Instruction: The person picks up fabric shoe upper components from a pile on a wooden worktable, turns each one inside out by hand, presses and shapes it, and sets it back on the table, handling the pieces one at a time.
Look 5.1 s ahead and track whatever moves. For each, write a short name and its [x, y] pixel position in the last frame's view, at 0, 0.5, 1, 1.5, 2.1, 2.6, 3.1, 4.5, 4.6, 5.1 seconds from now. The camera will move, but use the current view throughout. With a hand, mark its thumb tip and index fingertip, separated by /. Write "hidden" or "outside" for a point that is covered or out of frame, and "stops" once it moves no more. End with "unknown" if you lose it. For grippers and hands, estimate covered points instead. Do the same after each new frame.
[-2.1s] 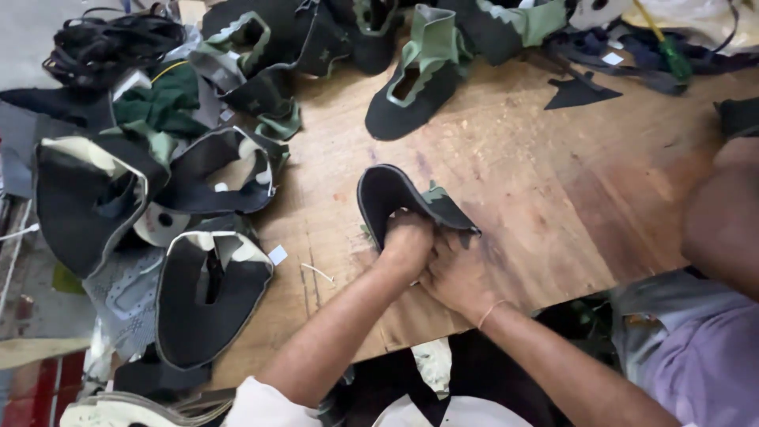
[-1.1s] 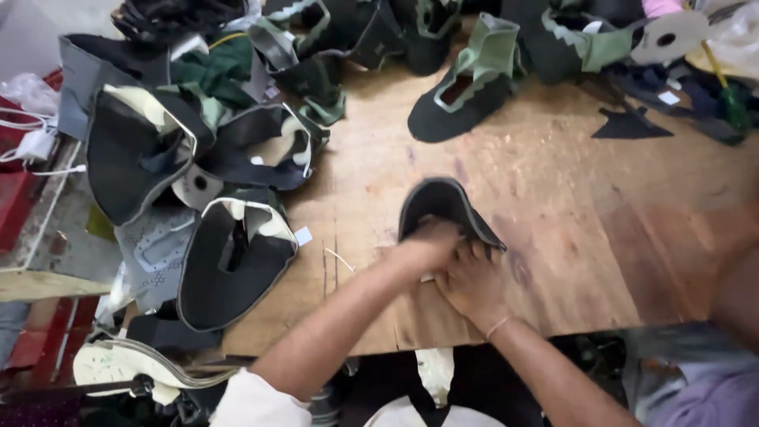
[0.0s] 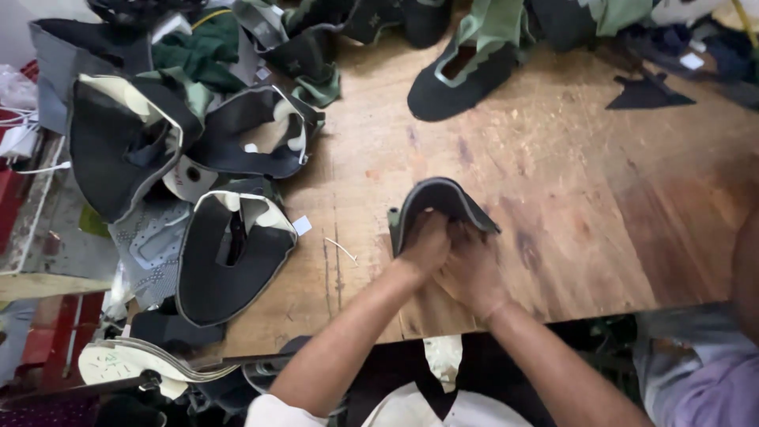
black shoe upper with green trim: [441, 211] [425, 195] [424, 217] [419, 196] [440, 226] [431, 253] [424, 235] [450, 206] [444, 205] [451, 201]
left hand: [445, 225]/[446, 222] [435, 216]/[438, 214] [429, 228]/[430, 207] [429, 215]/[435, 212] [433, 260]/[439, 250] [454, 303]/[434, 239] [426, 279]/[427, 230] [435, 225]/[419, 222] [422, 217]/[418, 217] [435, 211]/[433, 204]
right hand: [431, 260]/[439, 235] [425, 283]/[441, 241] [411, 276]/[429, 242] [417, 246]/[428, 206] [463, 226]/[473, 208] [435, 268]/[428, 232] [430, 262]/[430, 213] [464, 241]/[455, 222] [451, 251]/[442, 233] [446, 248]/[438, 218]

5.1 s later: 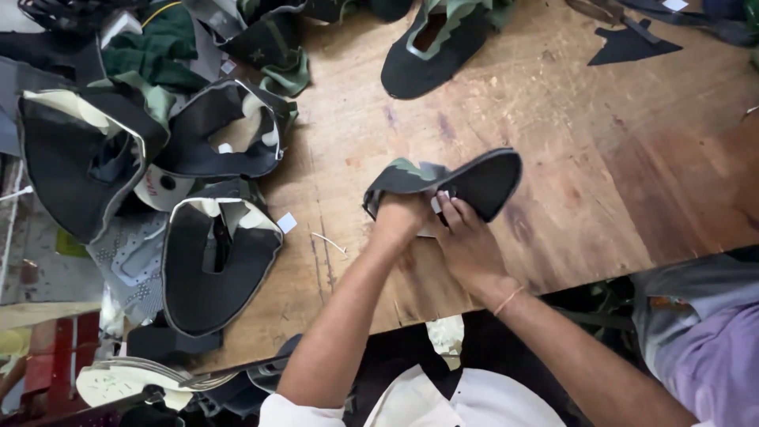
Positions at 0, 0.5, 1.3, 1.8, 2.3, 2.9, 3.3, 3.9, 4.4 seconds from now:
black shoe upper with green trim: [445, 186] [443, 191] [451, 186] [458, 185] [443, 206] [438, 191] [440, 190] [471, 202] [397, 213]
left hand: [429, 197]/[426, 190] [426, 193]/[425, 195] [427, 215]/[425, 211] [450, 257]/[443, 225] [453, 269]/[437, 252] [431, 257]/[427, 229] [390, 202]/[378, 194] [412, 242]/[411, 216] [397, 229]/[400, 203]
right hand: [444, 237]/[433, 207] [448, 243]/[432, 213] [467, 208]/[453, 200] [464, 208]/[454, 192] [442, 235]/[429, 220] [428, 245]/[422, 209] [416, 269]/[422, 206] [433, 240]/[433, 226] [437, 229]/[438, 232]

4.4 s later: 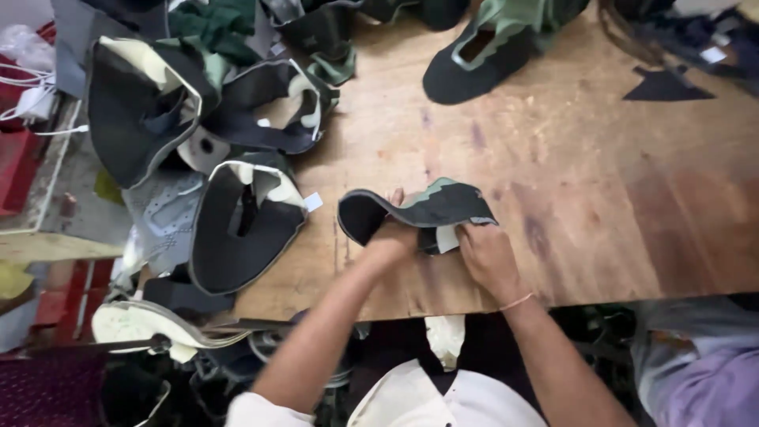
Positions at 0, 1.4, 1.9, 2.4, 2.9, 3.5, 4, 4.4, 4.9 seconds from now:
black shoe upper with green trim: [421, 211] [415, 209] [414, 203] [410, 199] [405, 192] [410, 211] [413, 209] [423, 207] [422, 206]
left hand: [417, 227]/[424, 203] [421, 214]/[430, 210] [426, 223]/[428, 219] [419, 218]/[424, 219] [419, 207]/[423, 209] [423, 229]/[423, 208] [422, 220]/[425, 203] [427, 225]/[434, 205] [433, 212]/[436, 194]
right hand: [460, 231]/[460, 234] [438, 242]/[449, 222] [429, 232]/[449, 224] [430, 234]/[442, 225] [432, 236]/[437, 229] [453, 225]/[448, 212] [440, 231]/[441, 212] [447, 221]/[451, 208] [443, 214]/[432, 199]

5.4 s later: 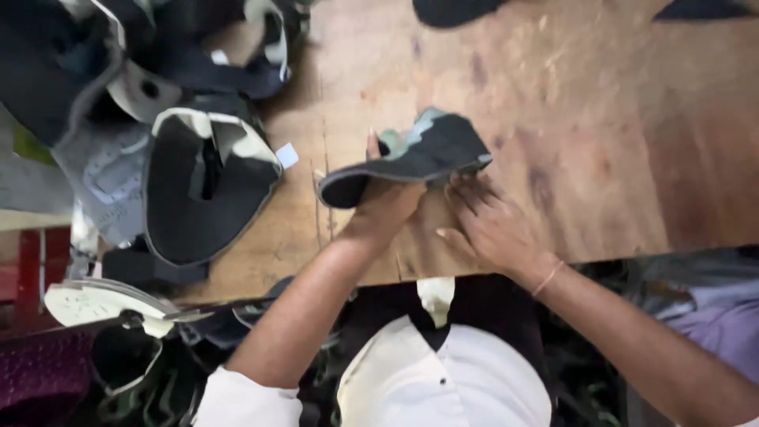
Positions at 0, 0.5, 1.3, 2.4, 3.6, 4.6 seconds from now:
black shoe upper with green trim: [413, 154] [406, 180] [405, 173] [402, 172] [478, 200] [431, 165]
left hand: [421, 177]/[436, 150] [419, 169]/[421, 152] [413, 171]/[414, 159] [413, 187]/[404, 152] [454, 230]/[461, 192] [384, 189]/[360, 177]
right hand: [443, 232]/[450, 187] [456, 213]/[453, 189] [438, 197]/[432, 177] [439, 192]/[438, 181] [447, 222]/[440, 183] [420, 219]/[409, 183]

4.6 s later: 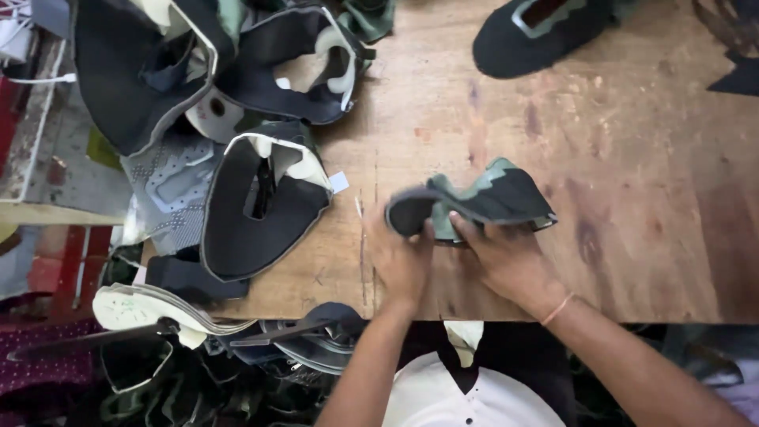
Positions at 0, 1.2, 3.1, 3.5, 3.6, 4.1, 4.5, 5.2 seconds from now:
black shoe upper with green trim: [474, 204] [422, 176] [133, 411] hidden hidden hidden hidden hidden
black shoe upper with green trim: [536, 26] [536, 26] [536, 26] [536, 26] [536, 26] [556, 8] [614, 240] [624, 253]
left hand: [426, 224]/[403, 211] [431, 211]/[417, 187] outside [474, 338]/[460, 334] [478, 306]/[469, 306] [450, 240]/[443, 241] [512, 234]/[503, 213] [520, 243]/[543, 222]
right hand: [460, 255]/[452, 220] [446, 224]/[448, 208] unknown

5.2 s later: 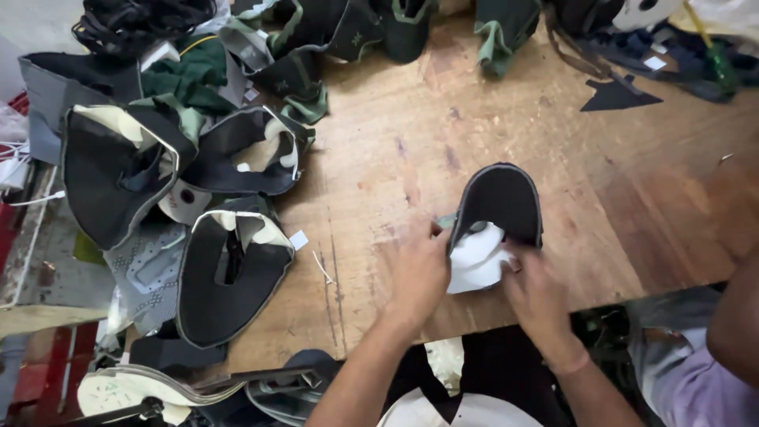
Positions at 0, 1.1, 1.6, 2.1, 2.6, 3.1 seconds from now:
black shoe upper with green trim: [492, 228] [467, 209] [480, 224] [480, 248] [476, 269] [462, 263]
left hand: [444, 248]/[458, 228] [438, 245]/[447, 229] [434, 253]/[446, 226] [437, 264]/[425, 251] [422, 219]/[422, 189] [462, 218]/[442, 207]
right hand: [505, 263]/[514, 244] [473, 223]/[482, 206] [478, 251]/[481, 239] [454, 283]/[450, 244] [448, 309]/[439, 271] [457, 311]/[445, 287]

